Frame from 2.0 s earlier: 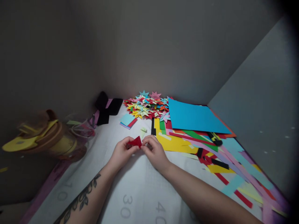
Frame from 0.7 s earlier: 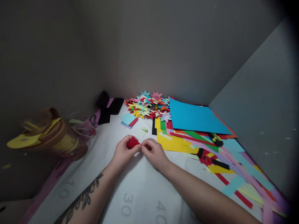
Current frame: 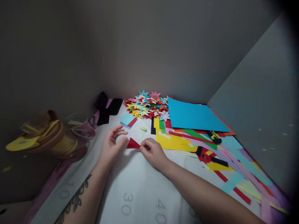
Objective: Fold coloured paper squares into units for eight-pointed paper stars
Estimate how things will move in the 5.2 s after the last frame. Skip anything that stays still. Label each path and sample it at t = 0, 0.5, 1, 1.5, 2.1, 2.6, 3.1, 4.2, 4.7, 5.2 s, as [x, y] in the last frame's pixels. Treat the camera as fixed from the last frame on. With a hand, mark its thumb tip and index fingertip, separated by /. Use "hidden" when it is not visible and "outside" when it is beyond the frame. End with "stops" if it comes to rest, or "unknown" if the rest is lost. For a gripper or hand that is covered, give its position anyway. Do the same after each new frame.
red folded paper unit: [133, 144] [134, 147] [133, 143] [134, 144] [131, 142] [133, 142] [135, 143] [144, 144] [144, 145] [146, 140]
left hand: [130, 138]/[124, 128] [139, 149]/[139, 148] [135, 143]/[135, 145] [139, 146]/[138, 147] [134, 142]/[133, 144] [137, 146]/[138, 147] [124, 136]/[125, 137] [138, 144]/[139, 145] [141, 152]/[138, 148] [138, 144]/[139, 143]
right hand: [142, 147]/[142, 150] [141, 148]/[140, 150] [144, 144]/[143, 147] [142, 145]/[142, 148] [145, 142]/[145, 144] [141, 146]/[141, 149] [145, 142]/[145, 146] [143, 145]/[143, 144] [143, 145]/[142, 144] [144, 141]/[146, 141]

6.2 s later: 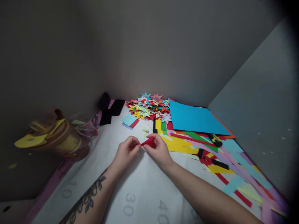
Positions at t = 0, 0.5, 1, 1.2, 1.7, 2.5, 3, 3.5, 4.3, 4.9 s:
red folded paper unit: [149, 142] [151, 141] [152, 144] [147, 145] [142, 140] [143, 141] [144, 141] [148, 143] [150, 141] [151, 143]
left hand: [140, 146]/[139, 145] [140, 145]/[140, 143] [140, 148]/[141, 151] [137, 148]/[139, 151] [138, 144]/[136, 146] [139, 145]/[140, 142] [139, 144]/[141, 143] stops
right hand: [145, 145]/[148, 138] [147, 143]/[152, 137] [145, 144]/[150, 132] [150, 138]/[156, 131] [145, 145]/[143, 142] [146, 144]/[144, 142] [147, 144]/[144, 142] [146, 144]/[145, 142] [145, 143]/[152, 134] [146, 143]/[151, 134]

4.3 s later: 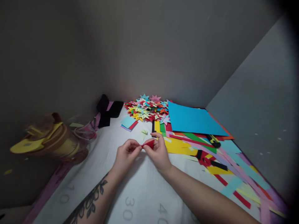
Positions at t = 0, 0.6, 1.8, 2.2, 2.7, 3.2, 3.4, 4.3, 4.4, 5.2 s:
red folded paper unit: [149, 144] [150, 145] [146, 143] [141, 144] [143, 146] [140, 149] [140, 149] [138, 150] [138, 150] [136, 143]
left hand: [141, 147]/[139, 147] [140, 147]/[141, 148] [139, 146]/[140, 146] [140, 147]/[139, 148] [139, 147]/[139, 147] [137, 148]/[138, 147] [135, 148]/[137, 148] [141, 153]/[139, 142] [141, 152]/[140, 142] [135, 143]/[130, 138]
right hand: [145, 146]/[151, 136] [145, 145]/[150, 136] [144, 147]/[148, 140] [142, 146]/[144, 144] [142, 147]/[143, 147] [145, 149]/[145, 147] [146, 150]/[145, 149] [143, 149]/[143, 151] [144, 149]/[143, 151] [147, 145]/[146, 143]

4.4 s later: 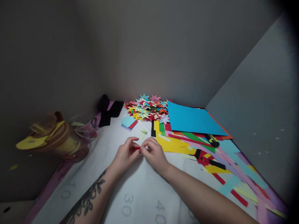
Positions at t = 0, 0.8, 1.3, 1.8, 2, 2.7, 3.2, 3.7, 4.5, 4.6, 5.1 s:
red folded paper unit: [137, 148] [136, 141] [140, 145] [142, 147] [142, 148] [139, 144] [141, 146] [140, 147] [141, 148] [142, 148] [142, 145]
left hand: [140, 150]/[139, 141] [134, 142]/[130, 137] [136, 144]/[137, 143] [138, 147]/[140, 142] [138, 147]/[139, 146] [136, 143]/[135, 144] [136, 144]/[137, 145] [137, 146]/[138, 145] [141, 147]/[141, 148] [141, 147]/[141, 149] [140, 145]/[141, 147]
right hand: [143, 147]/[142, 150] [146, 144]/[145, 142] [145, 146]/[142, 141] [146, 143]/[143, 142] [144, 143]/[143, 145] [144, 141]/[142, 145] [143, 143]/[143, 144] [143, 144]/[142, 144] [144, 146]/[144, 148] [144, 146]/[144, 147] [143, 146]/[141, 147]

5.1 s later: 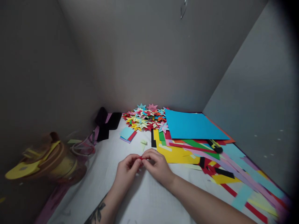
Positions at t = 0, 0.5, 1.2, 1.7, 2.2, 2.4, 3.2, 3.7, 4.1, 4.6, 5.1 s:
red folded paper unit: [143, 159] [141, 163] [140, 160] [136, 158] [139, 162] [138, 158] [141, 167] [139, 169] [135, 142] [133, 146] [132, 148]
left hand: [141, 159]/[142, 160] [140, 160]/[140, 165] [143, 164]/[141, 155] [131, 154]/[131, 159] [139, 159]/[139, 163] [139, 159]/[140, 159] [130, 153]/[129, 150] [127, 152]/[126, 149] [127, 159]/[131, 155] [127, 164]/[132, 161] [127, 165]/[132, 162]
right hand: [144, 160]/[142, 161] [144, 161]/[143, 164] [145, 158]/[146, 162] [146, 156]/[147, 161] [142, 160]/[141, 163] [144, 157]/[144, 161] [144, 162]/[145, 165] [144, 163]/[145, 166] [141, 140]/[143, 143] [139, 142]/[139, 144] [134, 147]/[134, 145]

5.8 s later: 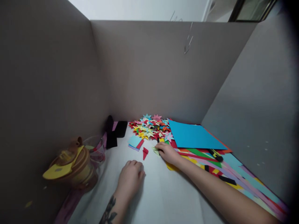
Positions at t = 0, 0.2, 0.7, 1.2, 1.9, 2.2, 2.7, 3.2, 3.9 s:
right hand: [161, 151]/[154, 149] [156, 154]/[151, 155] [143, 144]/[139, 143] [133, 145]/[134, 142] [132, 149]/[133, 136] [133, 149]/[132, 136] [133, 147]/[132, 138] [133, 147]/[132, 139] [137, 140]/[134, 134]

